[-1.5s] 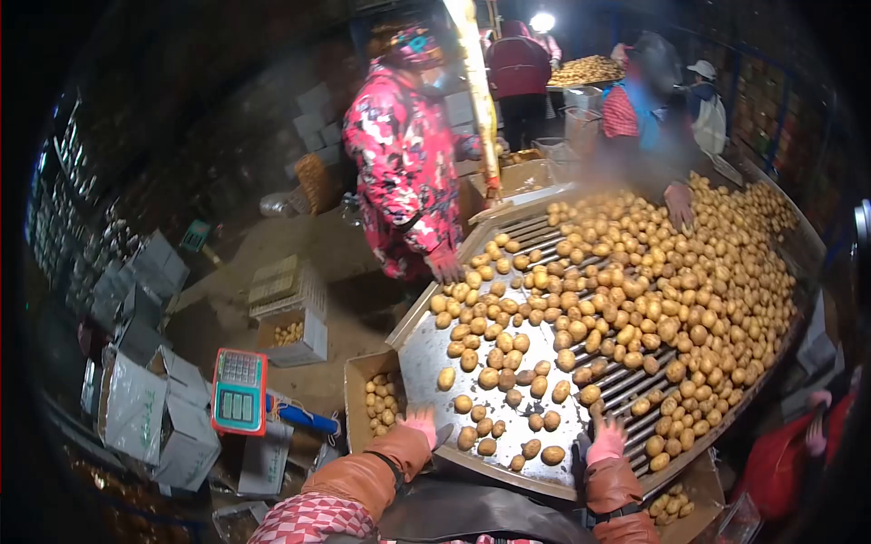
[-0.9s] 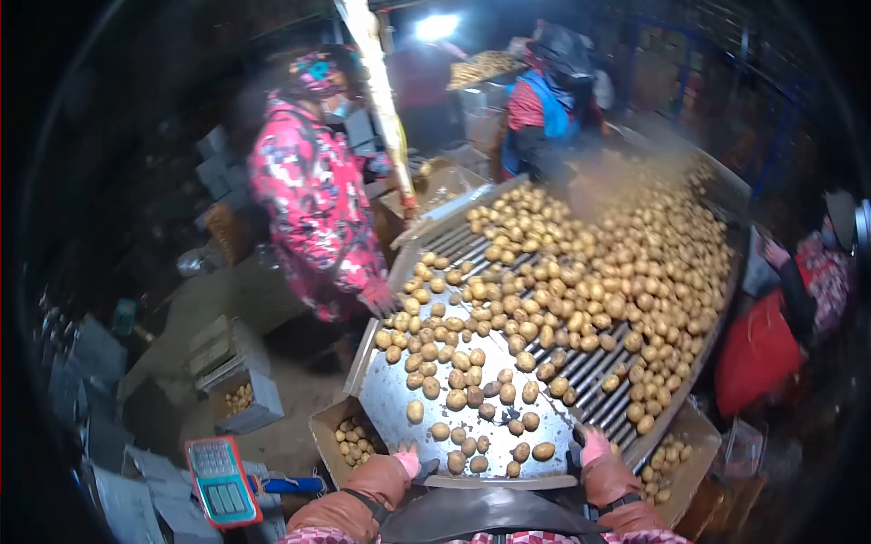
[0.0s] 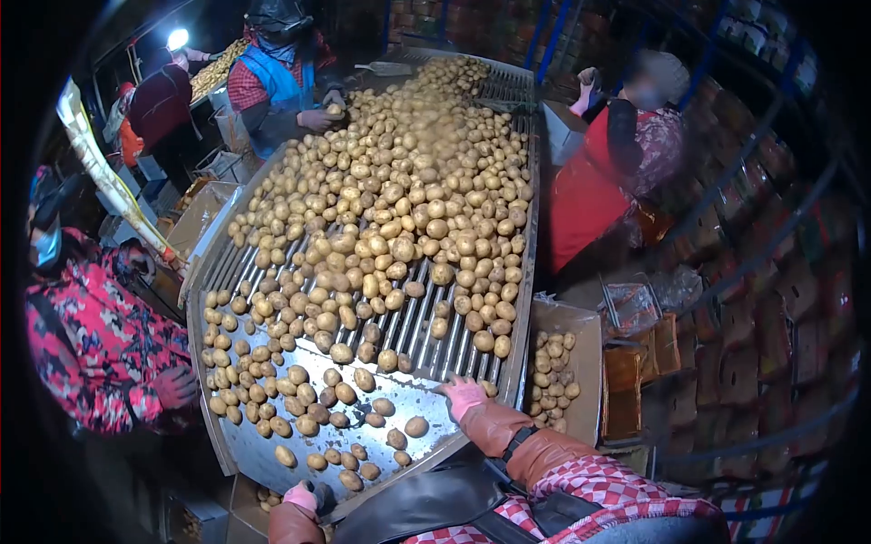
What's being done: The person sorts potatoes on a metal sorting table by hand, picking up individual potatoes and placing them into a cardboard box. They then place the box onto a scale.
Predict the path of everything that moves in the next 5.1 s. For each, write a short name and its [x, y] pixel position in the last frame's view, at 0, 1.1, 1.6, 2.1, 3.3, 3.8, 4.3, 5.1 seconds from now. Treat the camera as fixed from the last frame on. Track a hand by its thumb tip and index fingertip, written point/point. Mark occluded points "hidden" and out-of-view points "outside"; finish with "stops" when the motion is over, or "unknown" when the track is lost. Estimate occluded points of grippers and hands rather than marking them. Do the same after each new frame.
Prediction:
left hand: [328, 487]/[311, 484] [357, 470]/[356, 447] [381, 430]/[371, 408] [366, 461]/[362, 439] [311, 447]/[303, 425] [329, 460]/[322, 443] [332, 461]/[326, 436] [342, 482]/[329, 468]
right hand: [457, 399]/[443, 391] [454, 388]/[452, 385] [455, 400]/[447, 391] [450, 273]/[459, 262] [143, 174]/[154, 126] [475, 445]/[462, 442] [358, 404]/[346, 362] [166, 191]/[163, 185]

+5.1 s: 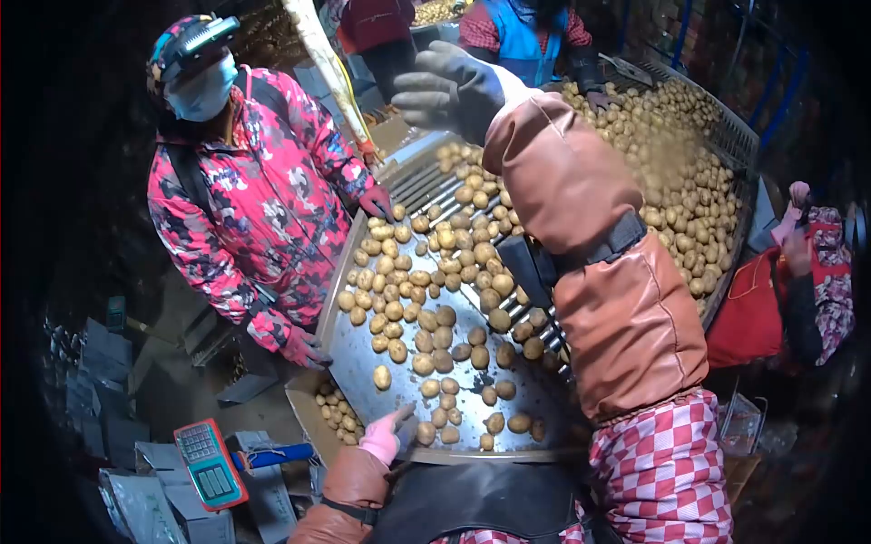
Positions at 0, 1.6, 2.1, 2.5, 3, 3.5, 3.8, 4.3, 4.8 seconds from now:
left hand: [417, 425]/[415, 406] [484, 149]/[492, 123] [528, 306]/[529, 258] [472, 298]/[474, 298] [502, 309]/[500, 289] [484, 357]/[486, 318] [466, 425]/[479, 408] [474, 386]/[483, 375] [493, 387]/[496, 372]
right hand: [431, 55]/[422, 54] [587, 401]/[590, 373] [603, 411]/[612, 389] [581, 394]/[586, 378] [582, 388]/[589, 367] [571, 376]/[581, 349] [578, 402]/[573, 373] [576, 395]/[576, 381] [568, 396]/[576, 374]

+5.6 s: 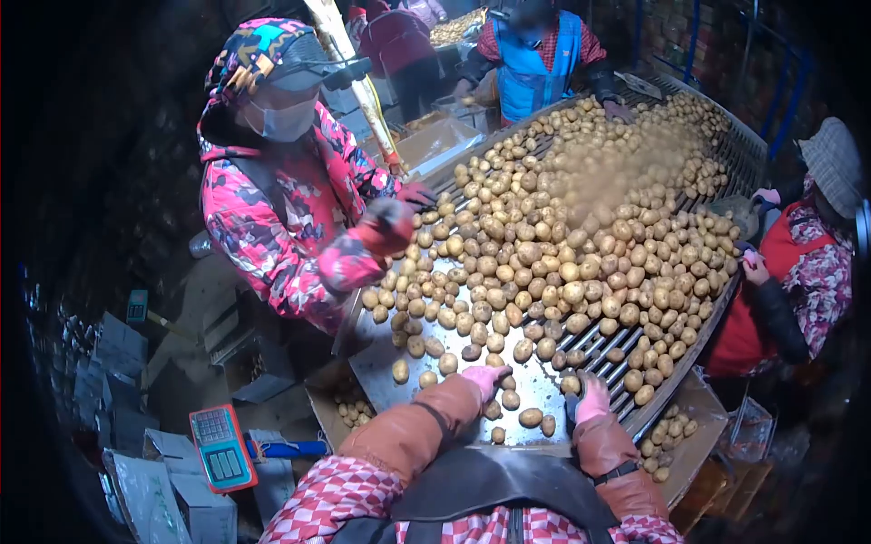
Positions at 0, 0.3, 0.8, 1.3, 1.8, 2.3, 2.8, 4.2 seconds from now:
left hand: [502, 381]/[513, 370] [534, 379]/[539, 365] [556, 405]/[568, 368] [505, 412]/[512, 388] [501, 397]/[502, 370] [390, 298]/[395, 292] [457, 445]/[463, 436] [401, 313]/[405, 296]
right hand: [575, 394]/[586, 371] [548, 387]/[546, 374] [633, 380]/[613, 378] [664, 379]/[655, 371] [578, 402]/[570, 383] [576, 391]/[572, 376] [543, 450]/[538, 441] [534, 434]/[533, 406]

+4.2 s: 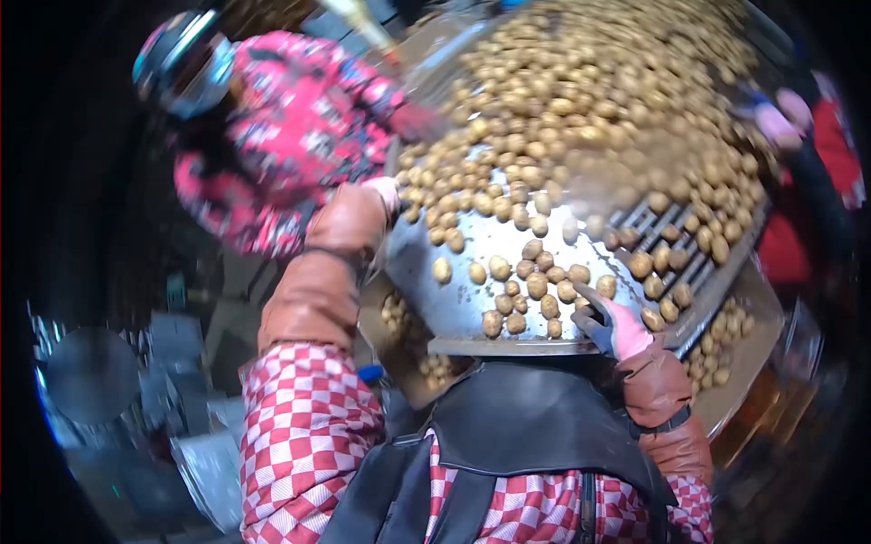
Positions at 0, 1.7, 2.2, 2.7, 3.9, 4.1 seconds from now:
left hand: [428, 205]/[430, 187] [570, 198]/[574, 187] [513, 324]/[519, 316] [507, 312]/[514, 314] [519, 280]/[524, 276] [506, 292]/[512, 297]
right hand: [591, 325]/[588, 292] [643, 367]/[635, 350] [743, 321]/[731, 313] [590, 321]/[589, 317] [567, 261]/[560, 260] [610, 279]/[607, 278]

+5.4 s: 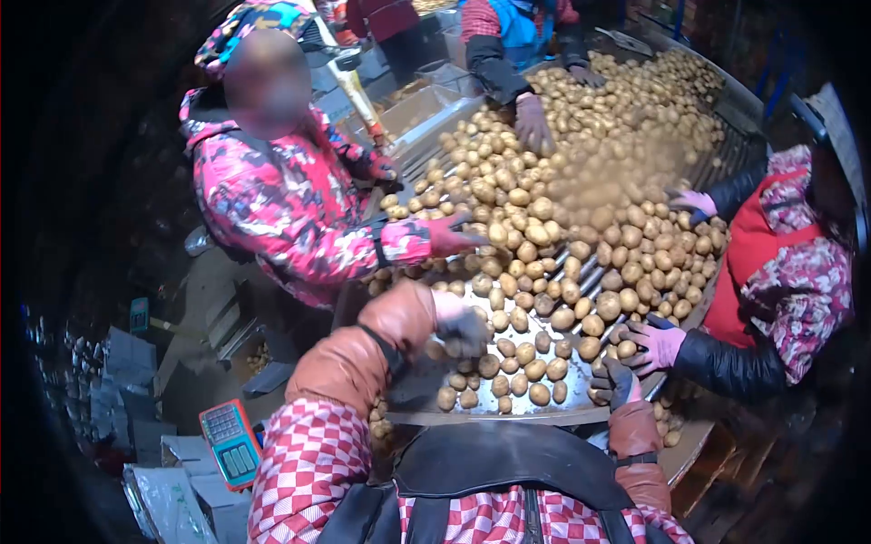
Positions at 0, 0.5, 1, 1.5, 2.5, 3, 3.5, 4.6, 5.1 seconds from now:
round yellow potato: hidden hidden hidden hidden hidden hidden [586, 295] [549, 344] [567, 330]
left hand: [485, 317]/[486, 319] [479, 229]/[468, 199] [390, 364]/[374, 345] [400, 376]/[387, 350] [397, 371]/[388, 350] [411, 367]/[385, 350] [402, 375]/[388, 351] [553, 338]/[557, 350] [542, 312]/[543, 314]
right hand: [614, 360]/[606, 364] [616, 364]/[608, 362] [569, 362]/[563, 368] [547, 345]/[547, 332] [536, 291]/[531, 277] [611, 227]/[612, 227] [584, 270]/[577, 270] [545, 352]/[539, 337] [561, 342]/[568, 318]

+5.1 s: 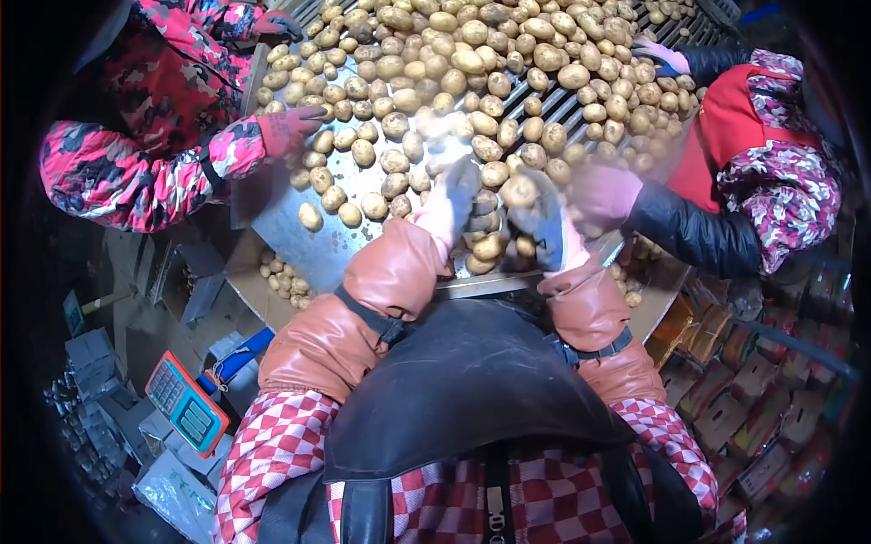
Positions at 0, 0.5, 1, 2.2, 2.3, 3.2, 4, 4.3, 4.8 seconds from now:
oblong yellow potato: [487, 248] [487, 248] [470, 239] [427, 257] [356, 277] hidden hidden hidden hidden
oval yellow potato: hidden hidden [455, 216] [415, 234] [335, 262] hidden hidden hidden hidden
speckled yellow potato: hidden hidden hidden [511, 229] [511, 229] [483, 231] [335, 304] hidden hidden
oval yellow potato: hidden hidden hidden [482, 221] [482, 221] [461, 201] [335, 291] hidden hidden
left hand: [479, 165]/[479, 163] [361, 222]/[394, 211] [278, 298]/[271, 286] [432, 262]/[425, 241] [374, 279]/[352, 259] [354, 262]/[342, 243] [336, 291]/[333, 269] [297, 277]/[286, 256] [334, 250]/[328, 221]
right hand: [513, 211]/[517, 174] [375, 277]/[349, 243] [475, 240]/[463, 215] [564, 227]/[565, 209] [566, 217]/[566, 200] [469, 214]/[468, 213] [336, 296]/[312, 265] [410, 242]/[408, 212] [468, 229]/[465, 210]

